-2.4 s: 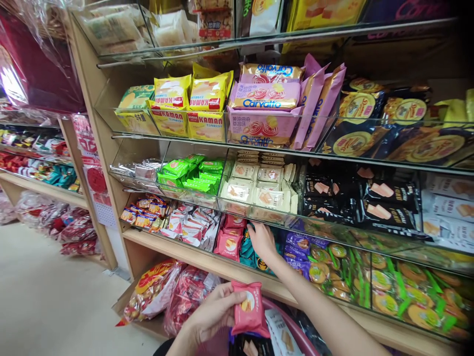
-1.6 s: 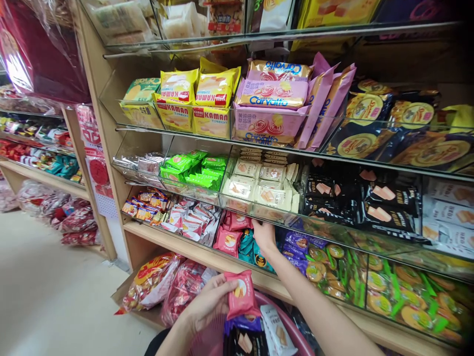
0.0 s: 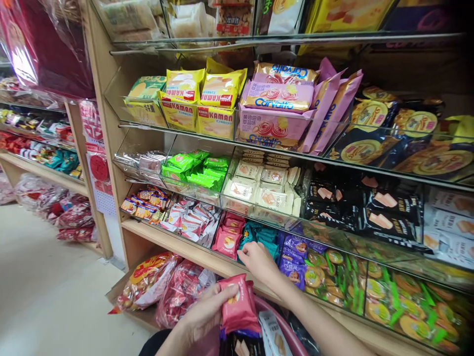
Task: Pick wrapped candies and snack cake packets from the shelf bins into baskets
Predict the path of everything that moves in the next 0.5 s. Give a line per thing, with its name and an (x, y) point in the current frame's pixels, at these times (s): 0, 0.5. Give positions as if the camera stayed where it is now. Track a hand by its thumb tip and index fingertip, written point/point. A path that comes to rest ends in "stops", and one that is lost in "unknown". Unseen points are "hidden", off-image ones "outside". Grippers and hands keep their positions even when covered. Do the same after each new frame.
stack of pink snack cake packets: (247, 312) (239, 303)
left hand: (241, 287)/(247, 289) (233, 281)/(241, 279)

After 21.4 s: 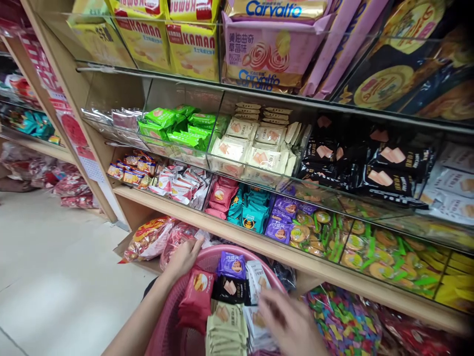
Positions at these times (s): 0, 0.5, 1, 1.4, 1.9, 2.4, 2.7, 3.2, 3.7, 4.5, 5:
bunch of teal snack packets: hidden (252, 215) (258, 226) (244, 284) outside outside outside (181, 354) stops
round pink plastic basket: (221, 321) (225, 329) (228, 347) (228, 355) (228, 354) (227, 354) (227, 355) (226, 352) (222, 338) stops

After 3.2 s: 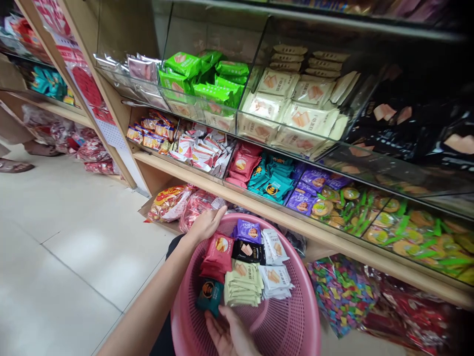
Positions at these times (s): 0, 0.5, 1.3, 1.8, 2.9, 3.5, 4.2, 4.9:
bunch of teal snack packets: hidden (277, 186) (275, 187) (275, 186) (214, 330) (206, 301) (206, 297) (210, 294)
round pink plastic basket: (245, 294) (242, 284) (243, 282) (243, 283) (246, 292) (246, 292) (244, 289) (243, 280)
right hand: (221, 304)/(223, 301) (259, 264)/(256, 265) (278, 190)/(278, 176) (274, 189)/(278, 185) (217, 311)/(213, 326) (208, 301)/(216, 301) (210, 307)/(215, 309) (250, 269)/(250, 270)

